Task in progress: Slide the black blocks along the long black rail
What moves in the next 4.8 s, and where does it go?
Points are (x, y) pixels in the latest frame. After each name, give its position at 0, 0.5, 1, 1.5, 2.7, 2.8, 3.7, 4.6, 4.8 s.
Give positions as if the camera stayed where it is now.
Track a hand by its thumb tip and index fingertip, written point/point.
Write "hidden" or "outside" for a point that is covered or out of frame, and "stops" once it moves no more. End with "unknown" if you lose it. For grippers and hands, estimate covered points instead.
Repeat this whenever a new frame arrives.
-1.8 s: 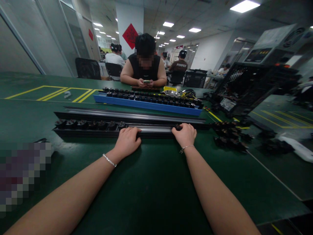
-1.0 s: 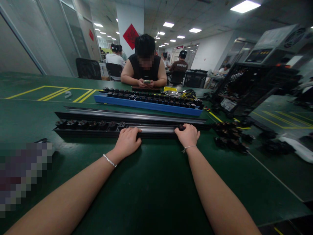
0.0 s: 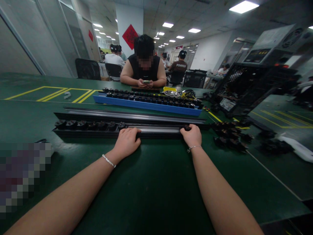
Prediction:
small black plastic block: (187, 128) (191, 128) (195, 129) (198, 129) (220, 136) (221, 137) hidden hidden hidden
small black plastic block: (121, 125) (121, 125) (121, 125) (121, 125) (121, 125) (121, 125) hidden (127, 127) (130, 127)
left hand: (138, 138)/(140, 132) (139, 138)/(141, 132) (138, 138)/(141, 132) (138, 138)/(140, 132) (138, 138)/(141, 132) (138, 138)/(141, 132) (134, 133)/(136, 125) (130, 131)/(129, 122) (132, 132)/(130, 121)
right hand: (183, 129)/(186, 128) (186, 129)/(190, 128) (190, 130)/(195, 127) (193, 130)/(197, 127) (213, 138)/(219, 136) (215, 139)/(220, 136) (178, 129)/(174, 125) stops

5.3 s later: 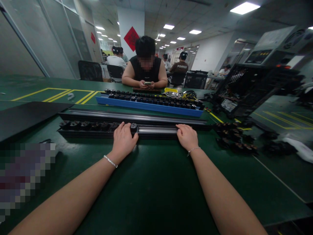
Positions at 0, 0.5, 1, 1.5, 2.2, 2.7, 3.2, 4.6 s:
small black plastic block: (134, 127) (136, 127) (137, 127) (139, 127) (141, 127) (143, 127) (145, 127) (151, 128)
left hand: (136, 133)/(131, 124) (136, 133)/(133, 125) (136, 133)/(134, 129) (136, 133)/(136, 129) (137, 134)/(138, 129) (138, 135)/(139, 129) (139, 137)/(140, 129) (139, 139)/(142, 129)
right hand: (179, 130)/(175, 126) (179, 130)/(175, 126) (179, 130)/(175, 126) (180, 130)/(175, 126) (179, 130)/(175, 126) (179, 130)/(175, 126) (159, 130)/(159, 126) (149, 129)/(151, 127)

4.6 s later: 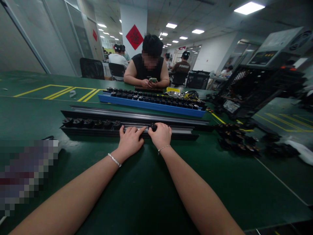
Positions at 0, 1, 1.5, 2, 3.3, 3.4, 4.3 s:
small black plastic block: (154, 127) (164, 128) (165, 127) (167, 127) (171, 129) (170, 129) (177, 129)
left hand: (142, 138)/(145, 128) (141, 137)/(145, 128) (141, 137)/(145, 128) (142, 137)/(144, 130) (145, 134)/(142, 134) stops
right hand: (152, 128)/(153, 126) (161, 129)/(163, 127) (163, 129)/(164, 127) (166, 129)/(167, 127) (168, 130)/(169, 129) (168, 130)/(170, 129) (174, 130)/(176, 129)

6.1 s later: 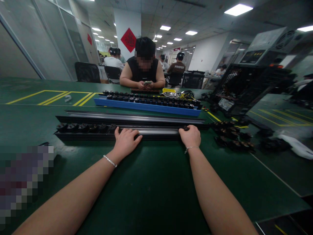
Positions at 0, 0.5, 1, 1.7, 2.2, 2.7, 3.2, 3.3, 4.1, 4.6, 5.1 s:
small black plastic block: (186, 129) (191, 129) (195, 129) (197, 129) (214, 134) (214, 136) (218, 137) (219, 137) hidden hidden hidden
small black plastic block: (112, 128) (112, 128) (112, 128) (112, 128) (112, 128) (112, 128) (112, 128) (112, 128) (119, 128) (122, 128) (128, 129)
left hand: (142, 136)/(138, 136) (141, 136)/(139, 136) (141, 136)/(139, 136) (141, 136)/(139, 136) (141, 136)/(138, 136) (140, 136)/(138, 136) (140, 136)/(138, 135) (138, 134)/(137, 133) (124, 129)/(125, 123) (124, 130)/(118, 127) (129, 131)/(124, 130)
right hand: (183, 130)/(185, 129) (187, 130)/(189, 129) (190, 130)/(194, 129) (192, 131)/(196, 128) (206, 134)/(212, 133) (207, 137)/(215, 135) (213, 138)/(220, 137) (215, 138)/(221, 135) (173, 132)/(170, 127) stops

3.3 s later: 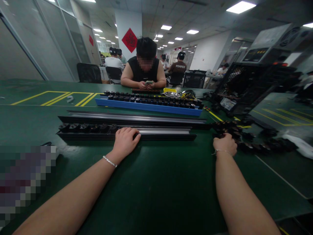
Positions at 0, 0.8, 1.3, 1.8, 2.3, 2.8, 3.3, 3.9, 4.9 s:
small black plastic block: (113, 129) (120, 128) (123, 128) (129, 129) (133, 128) (139, 129) (142, 129) (145, 129) (150, 129)
left hand: (139, 134)/(138, 133) (125, 129)/(125, 123) (125, 130)/(119, 127) (130, 131)/(125, 130) (132, 131)/(129, 131) (136, 134)/(136, 130) (139, 135)/(138, 130) (142, 139)/(141, 129) (142, 140)/(144, 129)
right hand: (217, 138)/(223, 135) (174, 132)/(171, 127) (174, 132)/(171, 127) (174, 132)/(171, 127) (174, 132)/(171, 127) (174, 132)/(171, 127) (174, 132)/(171, 127) (174, 132)/(171, 127) (147, 130)/(150, 128)

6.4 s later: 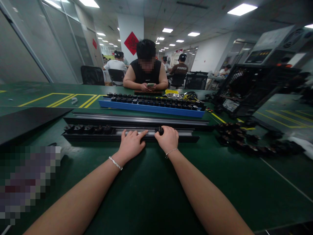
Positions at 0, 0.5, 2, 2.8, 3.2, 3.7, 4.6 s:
small black plastic block: (160, 131) (164, 131) (173, 130) (176, 130) (179, 130) (181, 131) (185, 130)
right hand: (159, 132)/(159, 131) (162, 132)/(162, 132) (171, 132)/(172, 131) (173, 131)/(176, 130) (176, 131)/(179, 130) (177, 131)/(180, 130) (181, 131)/(184, 130)

